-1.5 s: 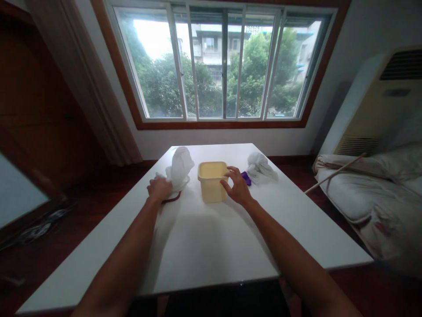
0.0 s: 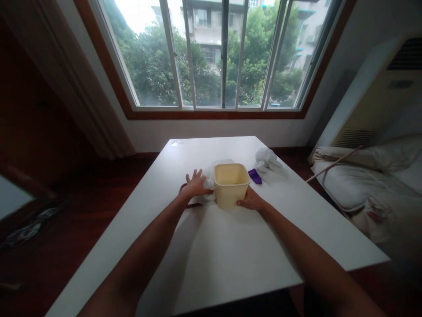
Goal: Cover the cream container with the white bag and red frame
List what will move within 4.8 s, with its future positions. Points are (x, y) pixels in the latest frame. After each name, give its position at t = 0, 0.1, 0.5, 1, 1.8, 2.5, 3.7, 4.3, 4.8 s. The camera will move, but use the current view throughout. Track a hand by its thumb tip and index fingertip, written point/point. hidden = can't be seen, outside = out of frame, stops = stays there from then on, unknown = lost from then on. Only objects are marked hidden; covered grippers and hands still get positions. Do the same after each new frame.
cream plastic container: (231, 185) (231, 185) (232, 187) (239, 191) (239, 190) (231, 175) stops
white plastic bag: (211, 179) (212, 178) (213, 166) (161, 184) (151, 193) stops
white plastic bag: (268, 162) (268, 162) (268, 162) (268, 162) (268, 162) (265, 163) (251, 178) (231, 194) (228, 199)
left hand: (212, 193)/(206, 180) (213, 190)/(210, 180) (206, 167)/(206, 165) (179, 193)/(165, 189) (193, 192)/(187, 191) (212, 195)/(206, 200) (245, 204)/(243, 196) (233, 194)/(229, 184) (226, 203)/(229, 197)
right hand: (238, 204)/(232, 184) (236, 203)/(233, 184) (235, 202)/(237, 181) (237, 203)/(239, 180) (238, 203)/(242, 178) (261, 164)/(261, 160) (270, 171)/(267, 168) (241, 193)/(240, 192) (239, 200)/(232, 197)

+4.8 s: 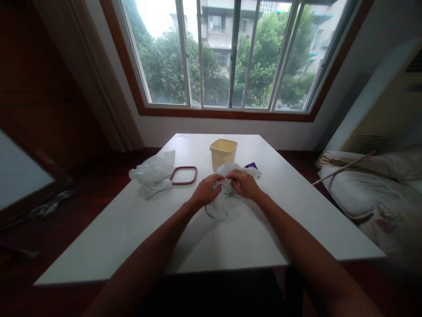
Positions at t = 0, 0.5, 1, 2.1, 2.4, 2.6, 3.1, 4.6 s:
white plastic bag: (225, 188) (221, 184) (222, 190) (225, 193) (227, 193) (226, 191) (234, 195) (231, 188)
left hand: (220, 185)/(223, 179) (205, 175)/(209, 174) (222, 183)/(223, 182) (218, 177)/(217, 180) (216, 178)/(216, 181) (213, 176)/(213, 178) (225, 185)/(230, 178) (220, 180)/(223, 182)
right hand: (233, 182)/(226, 179) (236, 174)/(234, 176) (237, 173)/(236, 175) (229, 185)/(224, 183) (233, 177)/(233, 179) (237, 173)/(237, 176) (238, 171)/(237, 175) (235, 176)/(235, 178)

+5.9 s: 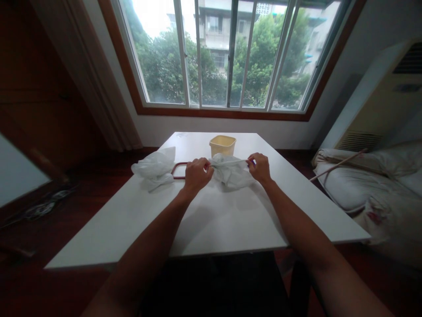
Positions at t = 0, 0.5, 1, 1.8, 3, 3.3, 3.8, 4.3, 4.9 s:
cream plastic container: (222, 148) (222, 148) (222, 148) (222, 148) (222, 148) (222, 148) (222, 148) (222, 148) (224, 158)
white plastic bag: (231, 171) (228, 178) (227, 179) (222, 171) (229, 175) (233, 143) (235, 100) (224, 135) (223, 147)
left hand: (209, 167)/(209, 168) (214, 169)/(213, 171) (211, 171)/(214, 163) (188, 164)/(188, 162) (218, 173)/(227, 164) (219, 172)/(224, 162) (218, 171)/(222, 166) (218, 173)/(222, 170) (217, 169)/(216, 163)
right hand: (248, 160)/(248, 161) (233, 167)/(236, 171) (238, 165)/(237, 161) (262, 155)/(262, 158) (227, 162)/(227, 163) (235, 118)/(239, 119) (236, 67)/(239, 67) (223, 127)/(222, 125) (216, 146)/(220, 149)

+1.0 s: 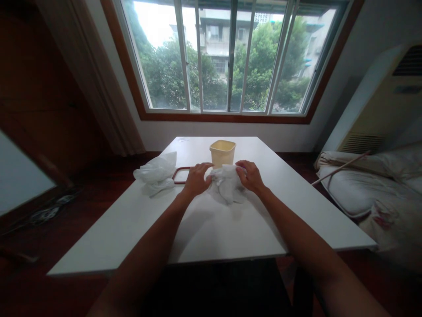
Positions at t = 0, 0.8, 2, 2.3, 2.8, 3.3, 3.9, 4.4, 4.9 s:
cream plastic container: (223, 154) (223, 154) (223, 154) (223, 154) (223, 154) (223, 154) (222, 162) (224, 167) (226, 173)
white plastic bag: (226, 183) (221, 175) (228, 179) (231, 148) (233, 106) (223, 139) (222, 151) (222, 166) (215, 167)
left hand: (210, 175)/(213, 167) (188, 169)/(188, 166) (216, 177)/(226, 168) (218, 176)/(222, 166) (217, 176)/(220, 170) (217, 177)/(221, 174) (216, 174)/(215, 167) unknown
right hand: (236, 169)/(235, 166) (261, 159)/(261, 162) (225, 166)/(226, 168) (233, 124)/(237, 124) (233, 74)/(236, 75) (222, 132)/(221, 130) (215, 150)/(219, 153) (226, 147)/(223, 145) (246, 152)/(243, 150)

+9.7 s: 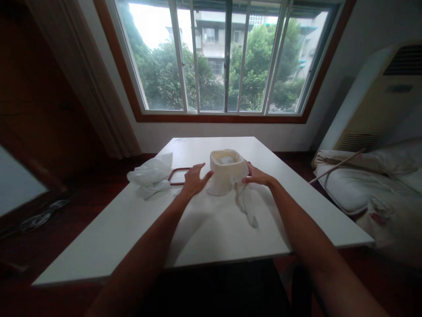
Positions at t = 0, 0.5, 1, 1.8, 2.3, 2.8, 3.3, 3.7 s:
red square frame: (180, 176) (183, 177) (188, 173) (221, 146) (229, 150) (229, 156) (232, 154) (242, 146)
left hand: (211, 173)/(205, 166) (192, 181)/(189, 181) (191, 176)/(191, 177) (209, 165)/(213, 163) (218, 164)/(222, 161) (219, 165)/(221, 160) (221, 166)/(221, 162) (222, 156)/(223, 157)

